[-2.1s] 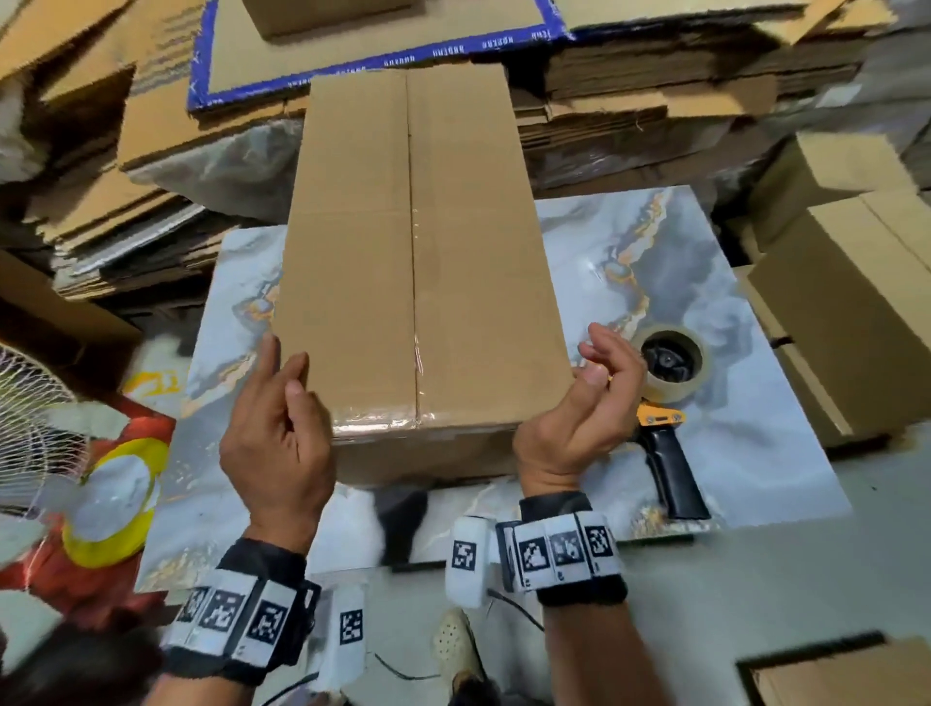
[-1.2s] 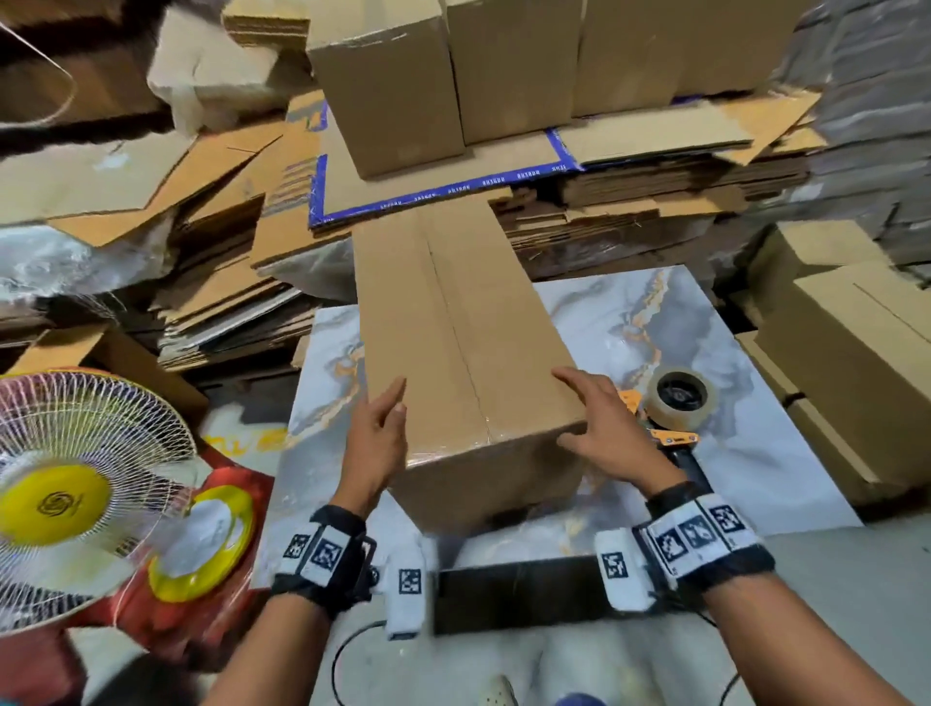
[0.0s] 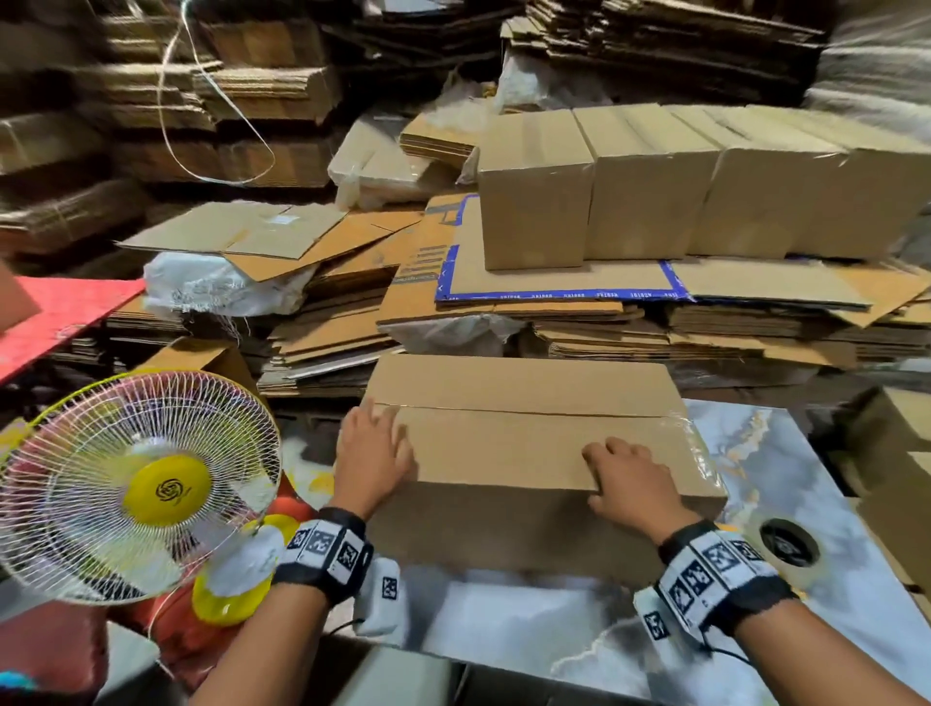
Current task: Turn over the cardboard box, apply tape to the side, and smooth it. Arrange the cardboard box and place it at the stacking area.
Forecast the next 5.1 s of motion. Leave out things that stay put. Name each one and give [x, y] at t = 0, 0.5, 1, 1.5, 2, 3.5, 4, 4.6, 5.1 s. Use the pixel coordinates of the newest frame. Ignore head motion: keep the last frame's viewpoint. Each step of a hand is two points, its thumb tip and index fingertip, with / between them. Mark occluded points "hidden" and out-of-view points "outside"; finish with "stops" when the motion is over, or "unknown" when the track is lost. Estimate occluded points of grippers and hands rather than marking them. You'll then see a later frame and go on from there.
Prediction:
long brown cardboard box: [535, 454] [543, 448] [560, 451] [556, 452] [567, 434] [582, 430] [572, 456] stops
orange and black tape dispenser: [783, 556] [783, 556] [783, 556] [783, 556] [783, 556] [775, 521] [728, 427] [616, 429] [570, 434]
left hand: [406, 433]/[392, 414] [471, 489]/[445, 484] [456, 404]/[439, 389] [490, 468]/[463, 447] [537, 464]/[512, 427] [688, 508]/[665, 489] [659, 427]/[674, 432] [546, 464]/[548, 458] [507, 469]/[517, 457]
right hand: [593, 496]/[587, 452] [638, 464]/[625, 446] [597, 488]/[602, 471] [619, 478]/[641, 461] [651, 468]/[658, 451] [746, 577]/[756, 583] [742, 489]/[767, 500] [644, 493]/[674, 507] [600, 489]/[641, 509]

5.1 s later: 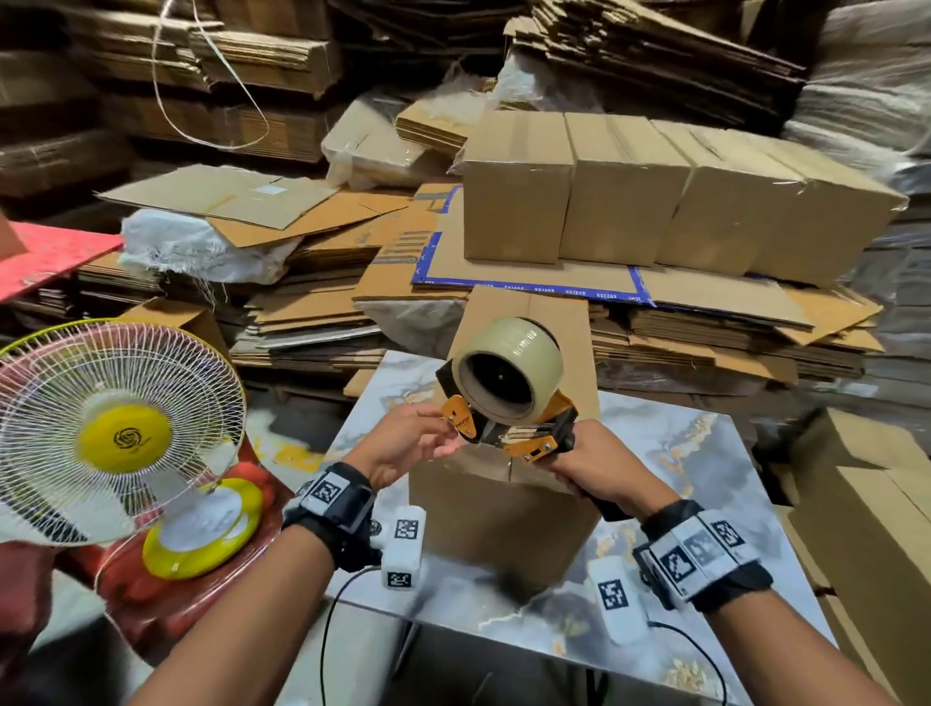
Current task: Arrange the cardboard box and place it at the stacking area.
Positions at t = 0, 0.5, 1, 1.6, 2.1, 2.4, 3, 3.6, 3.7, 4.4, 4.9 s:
long brown cardboard box: [512, 444] [512, 444] [512, 444] [512, 444] [512, 444] [522, 422] [517, 416] [524, 417] [519, 420] [531, 418] [537, 420]
orange and black tape dispenser: [509, 405] [490, 405] [487, 425] [483, 431] [486, 430] [485, 430] [508, 434] [570, 445] [566, 446] [620, 462] [644, 479]
left hand: [451, 434]/[462, 424] [439, 436]/[449, 439] [377, 453]/[378, 459] [394, 475]/[399, 481] [401, 444]/[412, 458] [414, 449]/[417, 482] [418, 436]/[415, 458] [487, 492]/[493, 444] [494, 519]/[500, 464] [559, 527]/[545, 476] [571, 515]/[561, 448]
right hand: [529, 455]/[561, 472] [515, 455]/[530, 462] [526, 462]/[550, 464] [520, 472]/[544, 474] [530, 473]/[548, 470] [526, 475]/[547, 473] [559, 477]/[578, 478] [606, 488]/[639, 492] [606, 488]/[627, 493] [677, 505]/[711, 508] [707, 524]/[737, 528]

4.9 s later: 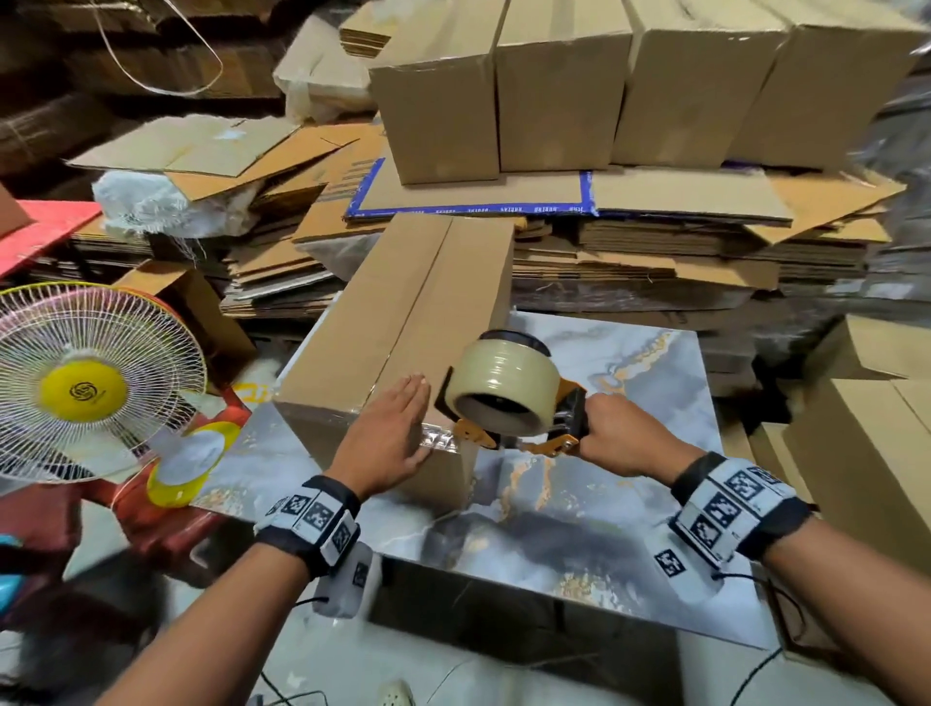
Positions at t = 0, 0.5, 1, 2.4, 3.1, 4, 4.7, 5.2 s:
long brown cardboard box: [407, 349] [411, 348] [417, 342] [423, 336] [418, 337] [414, 337] [406, 336] [399, 334]
orange and black tape dispenser: [509, 403] [515, 416] [565, 433] [604, 481] stops
left hand: [433, 441]/[426, 377] [439, 437]/[425, 377] [440, 437]/[426, 379] [430, 369]/[421, 330] [438, 375]/[439, 339] [438, 375]/[441, 340] [421, 347]/[433, 333] [385, 320]/[408, 314]
right hand: [557, 445]/[585, 448] [563, 458]/[579, 461] [599, 490]/[596, 478] [567, 391]/[560, 394] [490, 393]/[504, 389] [482, 393]/[499, 393] [460, 391]/[480, 408] [427, 394]/[444, 414]

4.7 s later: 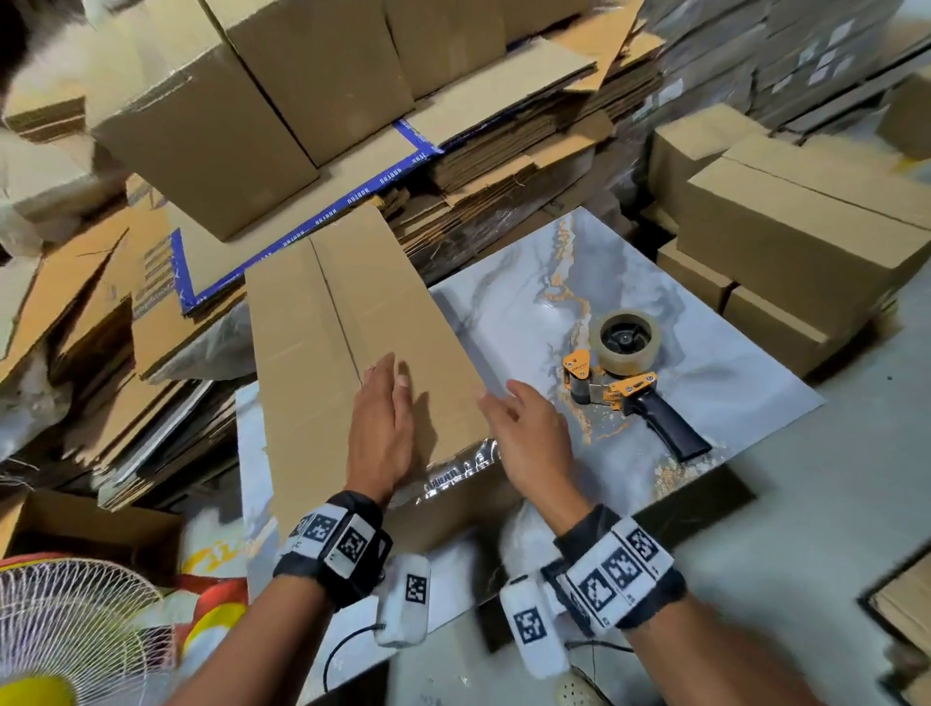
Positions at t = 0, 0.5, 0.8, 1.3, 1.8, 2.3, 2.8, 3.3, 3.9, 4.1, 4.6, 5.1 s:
long brown cardboard box: [371, 378] [359, 383] [354, 382] [355, 386] [354, 402] [352, 403] [358, 395] [355, 402] [363, 395] [362, 394] [352, 402] [354, 407]
left hand: [402, 376]/[395, 357] [347, 376]/[357, 356] [354, 372]/[364, 349] [358, 386]/[369, 374] [317, 437]/[294, 429] [315, 435]/[286, 423] [360, 411]/[295, 401] [338, 438]/[296, 402] [261, 461]/[257, 437] [258, 543]/[254, 520] [301, 550]/[291, 531] [309, 549]/[312, 536]
right hand: [478, 388]/[499, 391] [447, 417]/[473, 423] [491, 400]/[494, 439] [473, 405]/[476, 399] [379, 454]/[381, 393] [383, 453]/[382, 397] [413, 404]/[392, 371] [405, 405]/[391, 370] [408, 401]/[403, 370] [402, 403]/[401, 378] [397, 405]/[400, 375] [384, 411]/[397, 387]

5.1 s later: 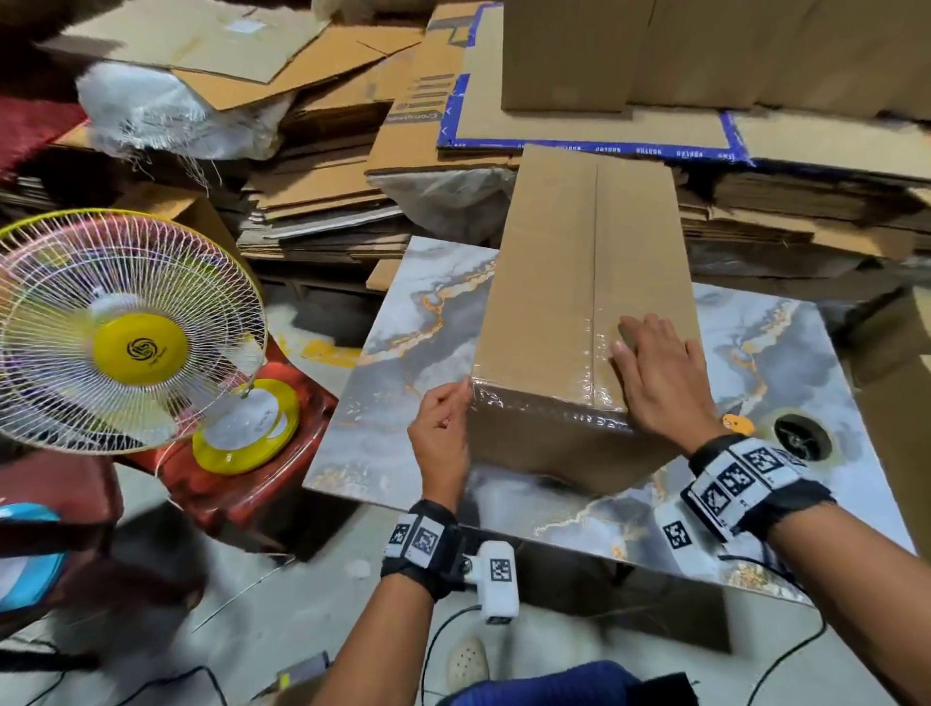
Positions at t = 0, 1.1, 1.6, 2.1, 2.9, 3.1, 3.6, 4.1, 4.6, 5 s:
left hand: [463, 393]/[465, 386] [467, 386]/[477, 381] [481, 383]/[472, 365] [459, 379]/[455, 358] [505, 408]/[502, 338] [528, 394]/[534, 356] [522, 399]/[527, 358] [545, 396]/[529, 357] [545, 406]/[549, 356] [548, 405]/[547, 353]
right hand: [620, 339]/[621, 328] [623, 339]/[619, 331] [622, 338]/[620, 329] [621, 338]/[619, 332] [617, 339]/[617, 333] [619, 340]/[617, 330] [580, 389]/[583, 349] [565, 411]/[588, 371] [565, 411]/[572, 354] [592, 421]/[588, 363]

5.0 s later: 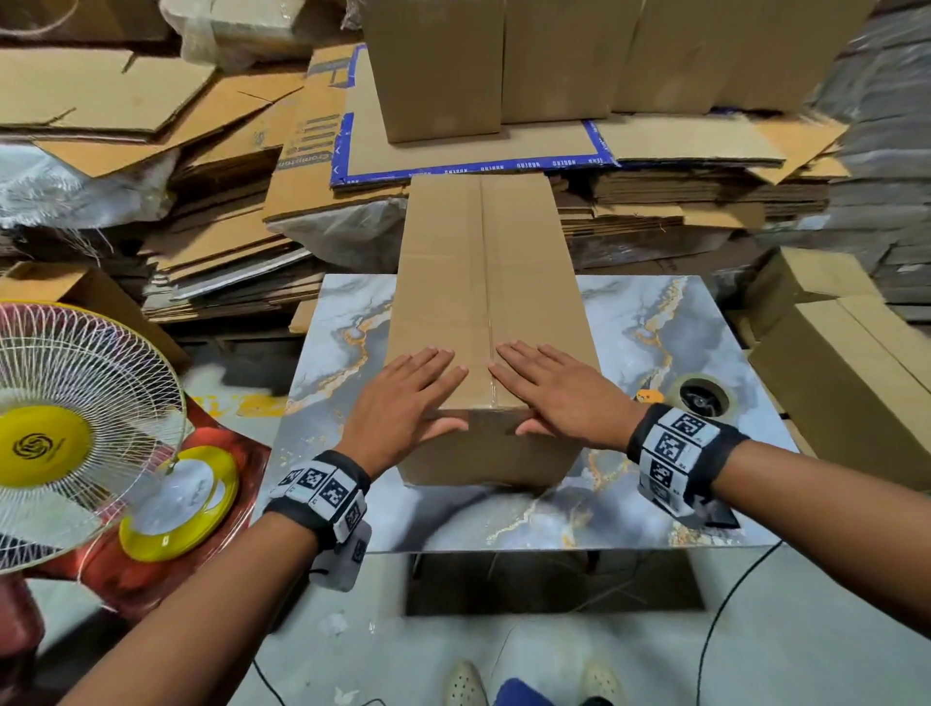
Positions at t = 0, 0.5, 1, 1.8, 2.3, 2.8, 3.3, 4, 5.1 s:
long brown cardboard box: [489, 323] [489, 327] [487, 328] [488, 327] [513, 313] [514, 312] [523, 308] [524, 311] [510, 313]
left hand: [464, 417]/[457, 368] [467, 411]/[456, 369] [464, 407]/[457, 368] [461, 402]/[454, 367] [570, 371]/[554, 353] [559, 376]/[545, 355] [558, 377]/[544, 353] [561, 376]/[547, 353] [552, 364]/[527, 367]
right hand: [507, 424]/[497, 370] [509, 410]/[492, 360] [508, 416]/[495, 364] [599, 394]/[570, 361] [610, 419]/[590, 374] [586, 419]/[579, 380] [590, 419]/[580, 379] [599, 408]/[585, 376] [568, 428]/[558, 372]

